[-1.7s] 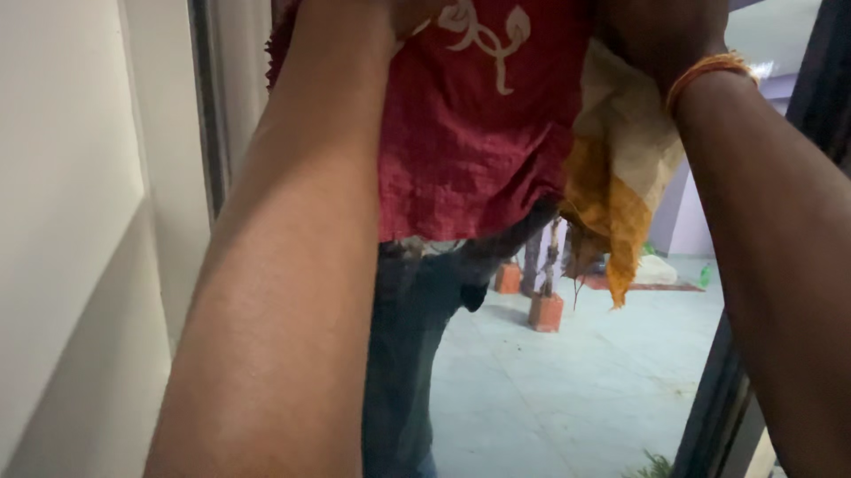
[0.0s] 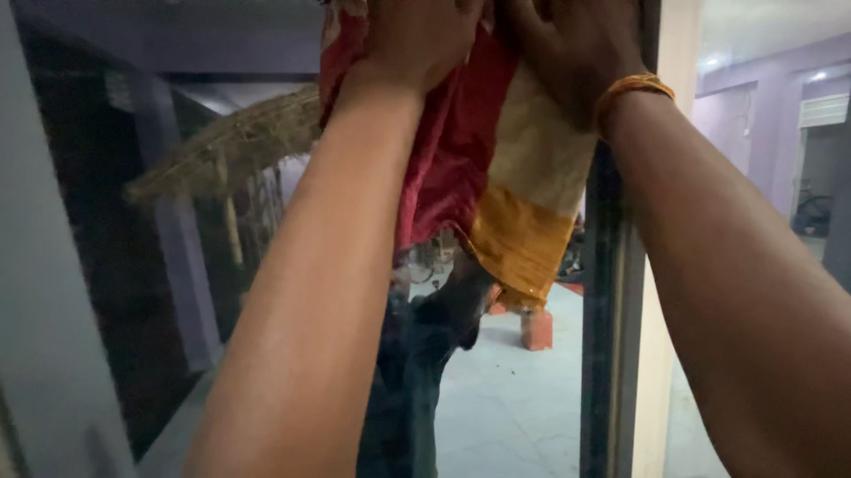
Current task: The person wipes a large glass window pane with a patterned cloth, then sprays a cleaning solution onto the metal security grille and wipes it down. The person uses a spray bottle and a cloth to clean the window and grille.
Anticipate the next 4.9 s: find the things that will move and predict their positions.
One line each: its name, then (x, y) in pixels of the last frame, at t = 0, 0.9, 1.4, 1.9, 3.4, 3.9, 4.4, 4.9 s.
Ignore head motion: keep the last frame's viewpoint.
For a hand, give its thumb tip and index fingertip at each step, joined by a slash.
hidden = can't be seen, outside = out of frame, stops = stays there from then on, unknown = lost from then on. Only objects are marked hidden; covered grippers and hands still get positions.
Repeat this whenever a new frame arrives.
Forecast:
red and yellow patterned cloth: (472, 126) (455, 94) (462, 81) (469, 95) (449, 189) (444, 217) (441, 229) (453, 254)
right hand: outside/(519, 6) outside (485, 0)/outside (492, 14)/outside (467, 135)/(487, 68) (457, 167)/(474, 105) (455, 184)/(471, 122) (462, 212)/(481, 150)

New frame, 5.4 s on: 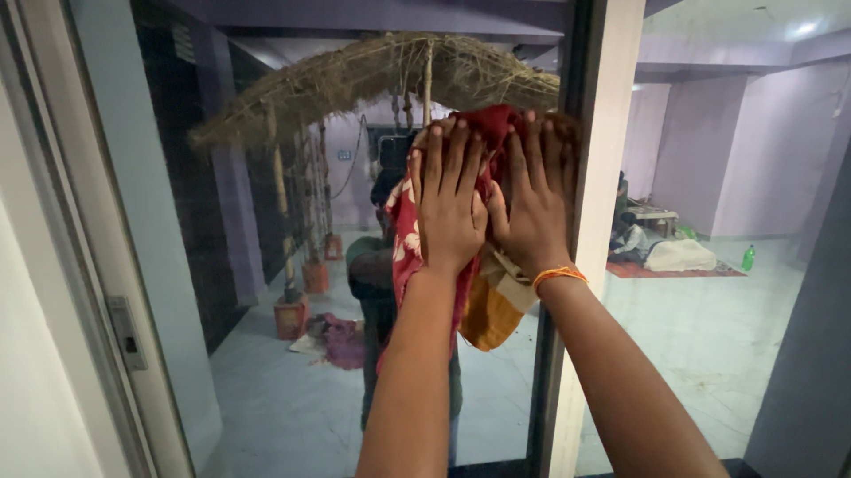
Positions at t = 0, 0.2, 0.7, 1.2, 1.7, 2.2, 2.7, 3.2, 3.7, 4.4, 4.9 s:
red and yellow patterned cloth: (481, 223) (480, 231) (479, 255) (481, 285) (478, 318) (482, 332) (481, 353) (476, 364) (474, 388) (475, 418) (472, 447)
left hand: (476, 187)/(476, 136) (476, 195)/(476, 145) (473, 226)/(470, 175) (475, 261)/(472, 210) (473, 294)/(468, 245) (477, 309)/(476, 262) (474, 332)/(473, 286) (470, 348)/(469, 302) (469, 368)/(467, 323) (471, 398)/(470, 353) (470, 430)/(473, 387)
right hand: (493, 183)/(515, 127) (492, 192)/(514, 138) (489, 221)/(507, 170) (493, 257)/(511, 206) (490, 289)/(506, 239) (495, 305)/(512, 254) (492, 327)/(509, 278) (489, 341)/(504, 293) (486, 362)/(501, 315) (486, 389)/(500, 340) (480, 419)/(495, 370)

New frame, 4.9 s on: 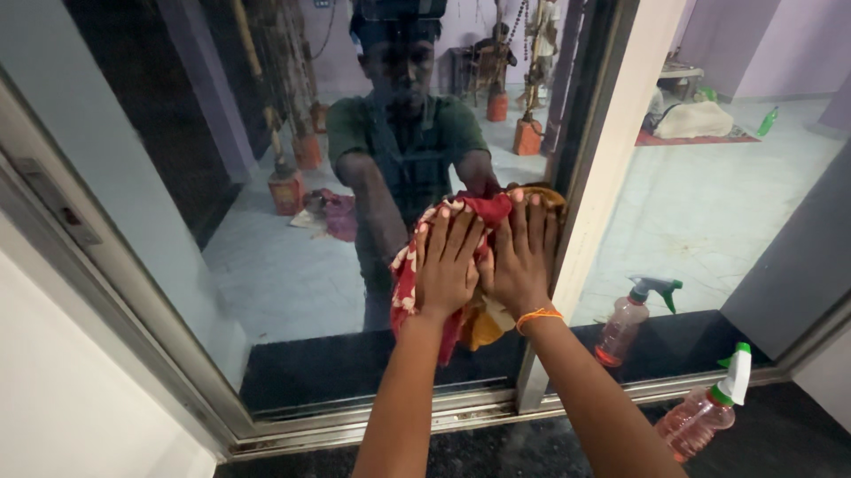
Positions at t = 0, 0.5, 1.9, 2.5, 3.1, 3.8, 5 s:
red and yellow patterned cloth: (476, 268) (470, 302) (454, 391) (436, 395) (354, 417) (343, 376) (332, 278)
left hand: (475, 255)/(480, 218) (469, 296)/(476, 261) (454, 389)/(467, 366) (431, 399)/(452, 373) (337, 403)/(346, 388) (318, 357)/(314, 335) (296, 241)/(286, 196)
right hand: (485, 246)/(504, 202) (478, 283)/(495, 243) (465, 377)/(481, 344) (455, 381)/(477, 351) (380, 399)/(388, 374) (362, 356)/(363, 322) (358, 243)/(365, 188)

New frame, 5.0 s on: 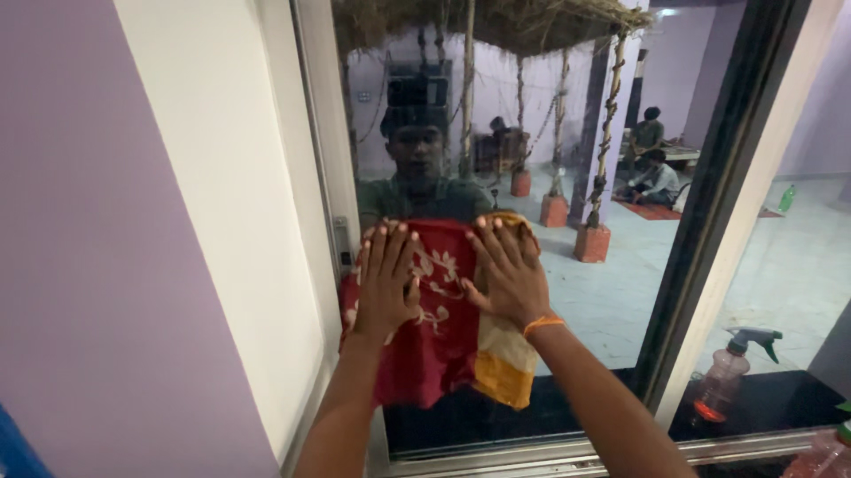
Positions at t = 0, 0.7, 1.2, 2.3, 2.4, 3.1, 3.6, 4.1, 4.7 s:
red and yellow patterned cloth: (443, 308) (459, 214) (460, 136) outside outside outside outside outside outside
left hand: (415, 274)/(413, 233) (427, 176)/(427, 110) (429, 91)/(430, 11) outside outside outside outside outside outside
right hand: (464, 279)/(474, 230) (490, 171)/(502, 98) (489, 86)/outside unknown

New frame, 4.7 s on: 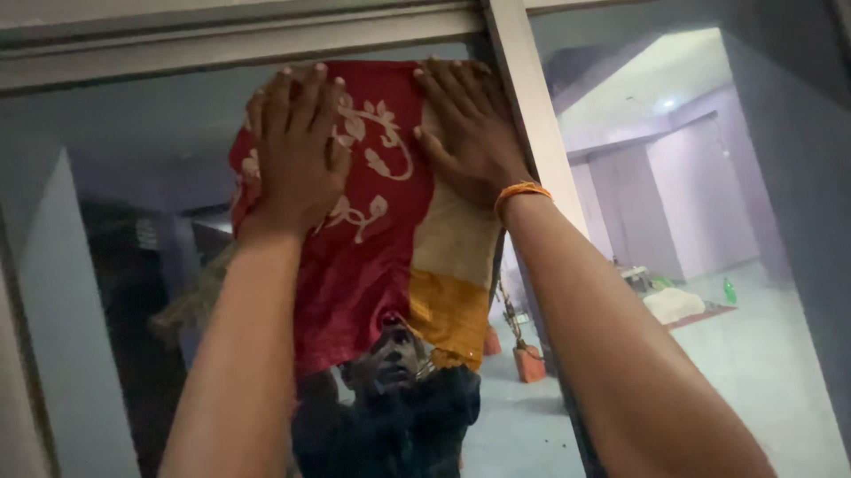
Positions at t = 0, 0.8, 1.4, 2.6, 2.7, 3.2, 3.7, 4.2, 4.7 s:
red and yellow patterned cloth: (379, 212) (391, 207) (401, 205) (426, 227) (431, 231) (437, 245) (448, 261) (463, 277) (471, 287)
left hand: (333, 136)/(331, 80) (341, 140)/(344, 86) (358, 149)/(353, 97) (387, 186)/(371, 135) (388, 199)/(376, 146) (396, 214)/(385, 161) (412, 235)/(402, 178) (428, 259)/(416, 202) (437, 278)/(424, 220)
right hand: (420, 130)/(419, 66) (430, 128)/(427, 66) (440, 126)/(435, 70) (461, 152)/(460, 122) (460, 161)/(459, 119) (467, 178)/(462, 129) (477, 192)/(474, 144) (487, 209)/(482, 163) (493, 222)/(487, 174)

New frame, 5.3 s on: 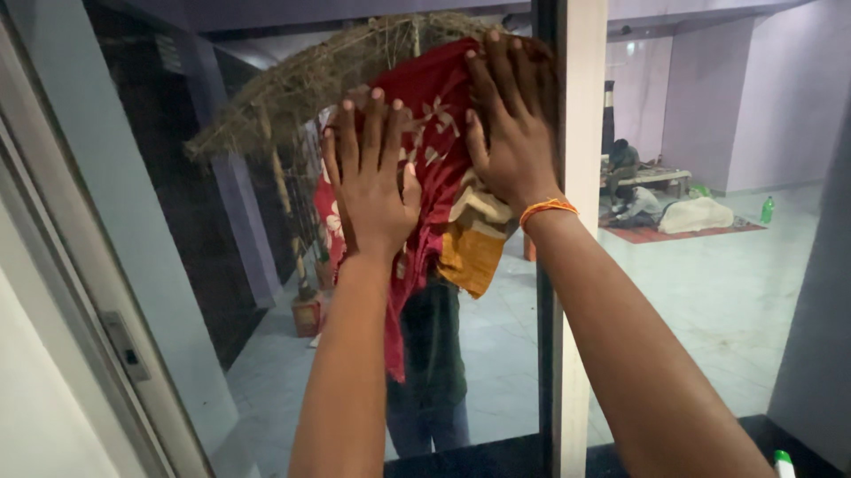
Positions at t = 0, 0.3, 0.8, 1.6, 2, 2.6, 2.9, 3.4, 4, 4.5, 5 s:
red and yellow patterned cloth: (432, 175) (434, 181) (435, 194) (434, 218) (440, 230) (445, 247) (447, 265) (453, 283) (455, 322) (453, 358) (452, 389)
left hand: (405, 167)/(396, 101) (405, 174)/(396, 108) (410, 188)/(401, 127) (412, 219)/(400, 166) (417, 230)/(406, 179) (422, 255)/(412, 202) (424, 272)/(415, 220) (431, 291)/(422, 240) (435, 330)/(429, 283) (433, 364)/(431, 320) (429, 399)/(431, 357)
right hand: (473, 112)/(472, 52) (475, 119)/(473, 59) (473, 137)/(472, 78) (468, 169)/(473, 120) (473, 181)/(475, 135) (477, 202)/(477, 150) (478, 221)/(480, 169) (481, 237)/(483, 187) (483, 277)/(487, 228) (480, 311)/(486, 265) (476, 345)/(484, 299)

